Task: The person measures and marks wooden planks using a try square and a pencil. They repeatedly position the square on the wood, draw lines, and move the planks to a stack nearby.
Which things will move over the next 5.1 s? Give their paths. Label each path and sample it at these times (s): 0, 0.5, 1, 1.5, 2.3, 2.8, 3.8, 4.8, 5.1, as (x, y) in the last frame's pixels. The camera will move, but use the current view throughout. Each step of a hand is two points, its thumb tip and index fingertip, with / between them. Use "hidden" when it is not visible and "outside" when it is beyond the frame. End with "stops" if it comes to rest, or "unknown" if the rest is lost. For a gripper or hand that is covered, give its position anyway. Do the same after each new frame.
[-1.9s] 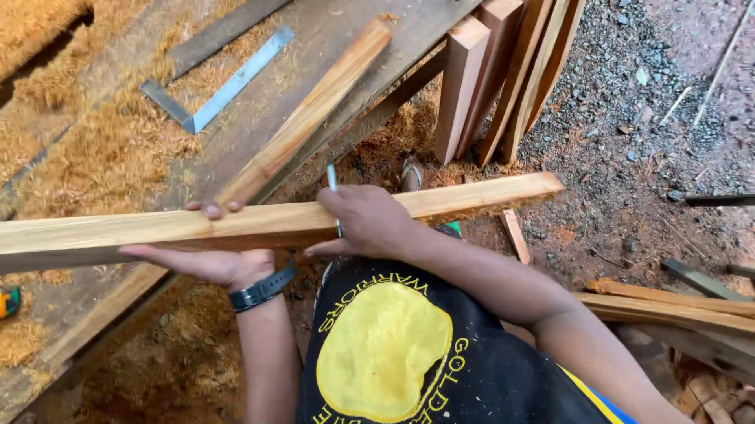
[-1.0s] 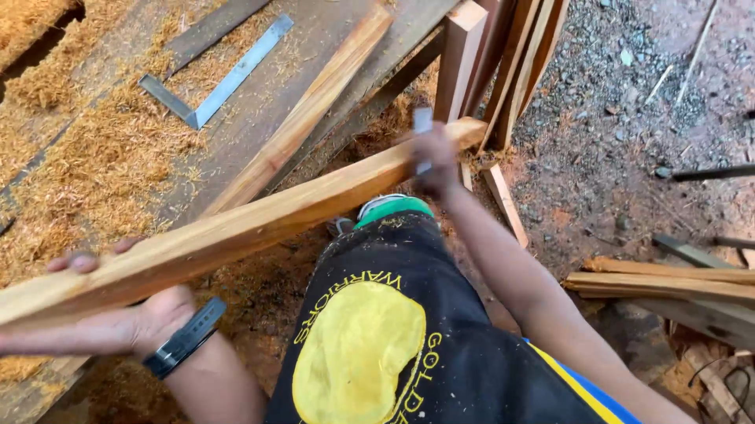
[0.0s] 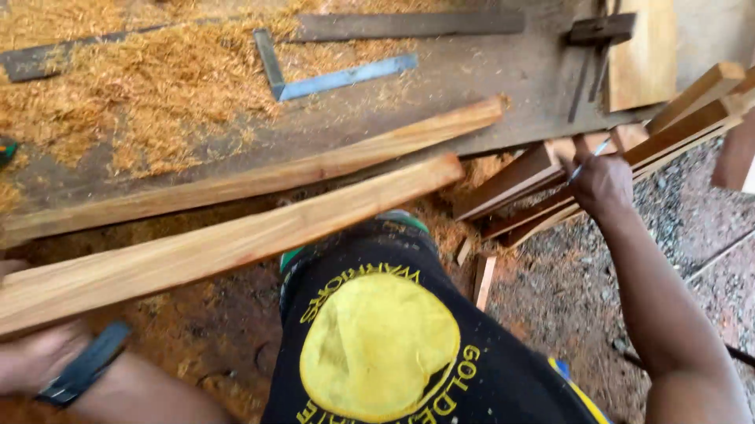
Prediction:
long curved wooden plank: (195, 251) (180, 200) (246, 176) (261, 170) (271, 156) (275, 155) (278, 150) (274, 164) (283, 163)
white pen with black tip: (589, 160) (367, 134) (384, 104) (386, 101) (394, 83) (400, 85) hidden (395, 91) (390, 101)
left hand: outside/(1, 247) (16, 223)/(50, 192) (164, 181)/(184, 195) (207, 198)/(182, 172) (228, 189)/(210, 168) (231, 187)/(212, 163) (234, 180)/(213, 161) (220, 186)/(206, 164) (221, 192)/(201, 173)
right hand: (561, 171)/(559, 159) (370, 194)/(363, 161) (386, 160)/(380, 127) (386, 159)/(383, 129) (404, 140)/(395, 113) (402, 144)/(397, 107) (402, 136)/(398, 103) (407, 142)/(398, 117) (400, 150)/(394, 125)

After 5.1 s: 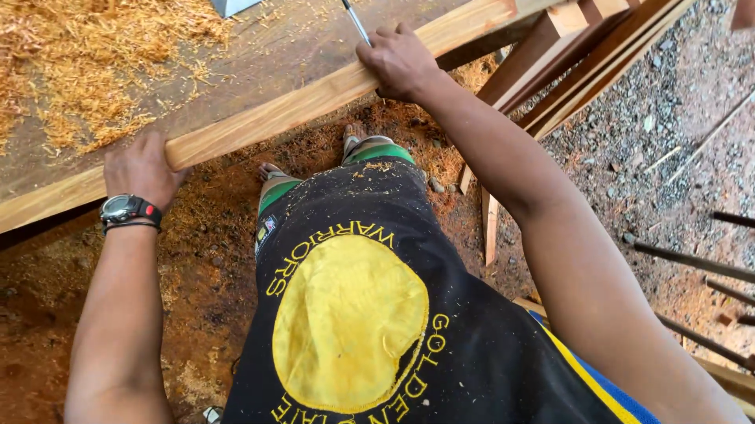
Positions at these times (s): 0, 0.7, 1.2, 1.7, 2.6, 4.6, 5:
long curved wooden plank: (254, 124) (223, 137) (231, 130) (241, 129) (276, 110) (299, 103) (299, 103)
metal try square: (238, 5) hidden hidden hidden hidden outside (271, 78)
white pen with black tip: (357, 25) (399, 55) (458, 192) (442, 213) (410, 155) (457, 174) (414, 216)
left hand: (192, 172)/(163, 153) (60, 213)/(36, 187) (55, 209)/(36, 188) (67, 213)/(42, 194) (253, 137)/(234, 112) (279, 11)/outside (253, 14)/(236, 37)
right hand: (380, 82)/(367, 53) (365, 100)/(371, 57) (418, 203)/(426, 187) (404, 218)/(416, 207) (400, 133)/(387, 127) (441, 151)/(440, 148) (401, 183)/(408, 192)

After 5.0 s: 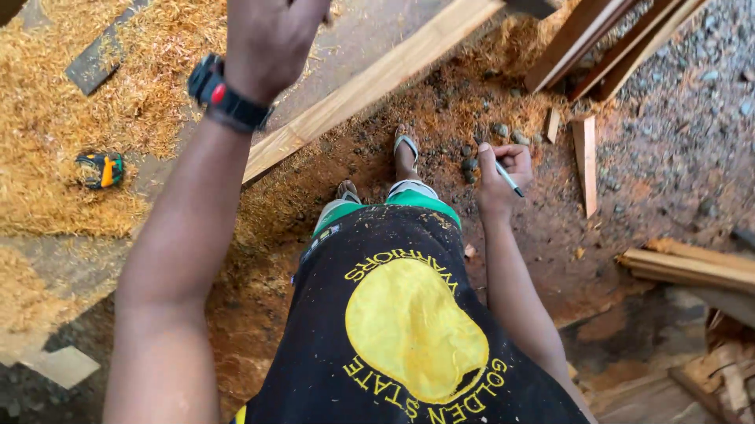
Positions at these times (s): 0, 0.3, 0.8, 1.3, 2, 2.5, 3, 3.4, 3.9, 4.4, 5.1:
long curved wooden plank: (372, 85) (372, 85) (372, 85) (325, 121) (315, 128) stops
metal try square: (354, 61) (340, 132) (231, 224) (177, 238) (185, 245) (278, 185) (312, 160) (344, 224) (314, 197) (310, 152) (311, 152)
white pen with black tip: (505, 177) (468, 231) hidden hidden hidden (433, 182) (412, 205) (424, 212) (404, 227) (372, 201) (358, 177)
left hand: outside/(327, 23) (319, 139)/(320, 135) (235, 239)/(185, 192) (183, 254)/(153, 241) (197, 261)/(163, 257) (262, 201)/(264, 193) (300, 171)/(311, 167) (338, 235)/(341, 226) (304, 202)/(311, 197) (294, 168)/(297, 158) (294, 169)/(293, 155)
right hand: (486, 144)/(495, 152) (453, 197)/(459, 202) (445, 87)/(441, 89) (430, 61)/(437, 64) (437, 57)/(447, 52) (427, 160)/(406, 156) (405, 188)/(389, 183) (416, 194)/(401, 192) (391, 206)/(391, 203) (354, 186)/(362, 188) (342, 159)/(340, 155)

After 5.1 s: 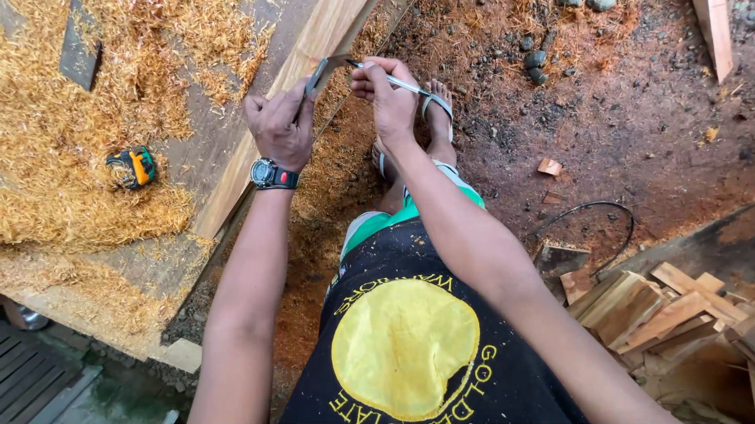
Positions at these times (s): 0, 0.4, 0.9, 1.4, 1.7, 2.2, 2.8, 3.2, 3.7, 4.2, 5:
metal try square: (327, 64) (326, 62) (324, 63) (325, 62) (325, 62) (325, 61) (325, 64) (360, 16) stops
white pen with black tip: (395, 81) (388, 77) (384, 76) (384, 78) (383, 77) (383, 79) (393, 78) (423, 56) (419, 46) stops
left hand: (313, 92)/(307, 75) (313, 92)/(308, 75) (313, 92)/(308, 76) (311, 92)/(309, 77) (313, 92)/(309, 76) (313, 91)/(310, 76) (314, 91)/(311, 75) (347, 50)/(340, 32) stops
right hand: (368, 62)/(366, 59) (363, 62)/(364, 61) (357, 60)/(359, 59) (358, 62)/(361, 62) (357, 61)/(359, 60) (357, 60)/(358, 60) (370, 58)/(373, 61) (400, 37)/(406, 40) (396, 24)/(399, 25) (394, 20)/(395, 21) (391, 22)/(395, 21)

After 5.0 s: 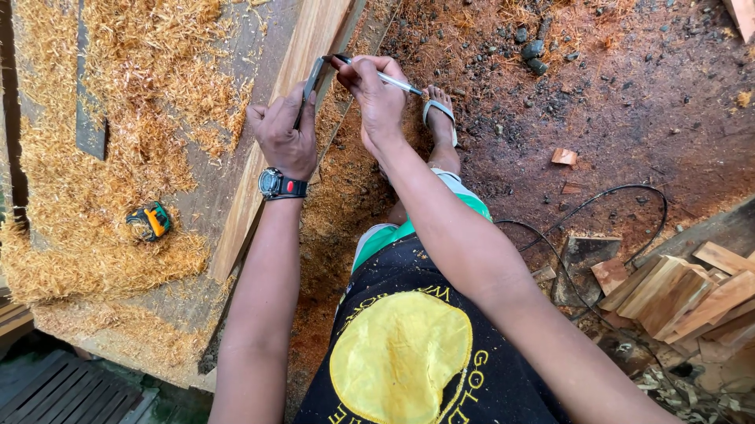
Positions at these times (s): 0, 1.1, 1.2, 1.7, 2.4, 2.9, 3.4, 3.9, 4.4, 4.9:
long curved wooden plank: (309, 42) (309, 42) (309, 42) (309, 42) (309, 42) (309, 42) (309, 42) (309, 42) (309, 42) (284, 36)
metal try square: (322, 61) (322, 62) (322, 64) (326, 113) (405, 130) (414, 115) (378, 196) (329, 163) (305, 215) (356, 255)
white pen with black tip: (383, 77) (381, 77) (385, 82) (505, 151) outside outside outside outside (230, 159) (226, 154)
left hand: (313, 97)/(307, 80) (315, 97)/(308, 82) (315, 96)/(309, 83) (311, 140)/(311, 129) (415, 135)/(403, 129) (426, 121)/(418, 116) (362, 194)/(382, 195) (338, 138)/(333, 144) (297, 208)/(308, 197) (350, 249)/(360, 241)
right hand: (357, 61)/(361, 59) (354, 60)/(355, 60) (356, 64)/(358, 61) (494, 119)/(476, 107) outside outside outside (381, 47)/(376, 25) (262, 198)/(230, 179) (264, 176)/(236, 166)

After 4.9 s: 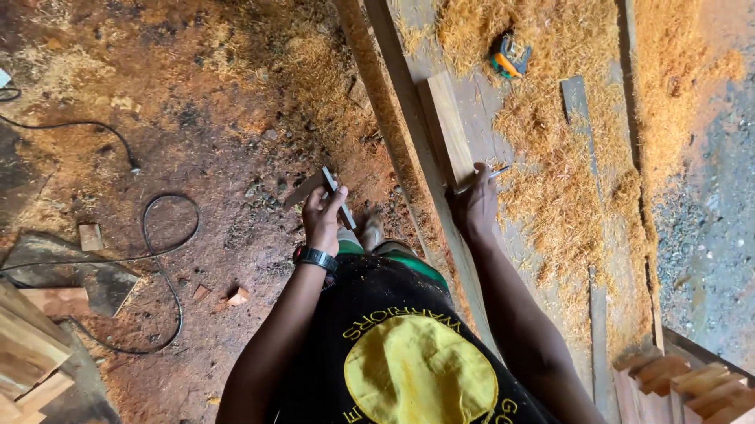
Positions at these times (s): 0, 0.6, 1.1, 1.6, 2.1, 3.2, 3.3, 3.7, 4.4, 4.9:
long curved wooden plank: (478, 224) (480, 236) (492, 246) (493, 242) (494, 237) (485, 238) (483, 237) (481, 238) (461, 236) (461, 236)
metal try square: (326, 178) (410, 151) (436, 171) (428, 160) (421, 150) (419, 146) (419, 145) stops
white pen with black tip: (486, 179) (478, 189) (477, 212) (475, 198) (476, 185) (474, 185) (474, 185) (478, 185) (428, 110) (409, 122)
left hand: (343, 188)/(332, 186) (434, 163)/(411, 158) (457, 197)/(424, 180) (457, 175)/(429, 158) (450, 163)/(425, 152) (445, 153)/(421, 147) (443, 152)/(421, 148) (446, 156)/(424, 149) (450, 157)/(428, 138) (448, 161)/(426, 135)
right hand: (452, 183)/(471, 166) (436, 190)/(465, 167) (457, 215)/(466, 217) (458, 198)/(465, 196) (453, 190)/(466, 185) (452, 187)/(464, 188) (454, 187)/(464, 186) (456, 188)/(466, 187) (411, 117)/(418, 128) (404, 136)/(418, 125)

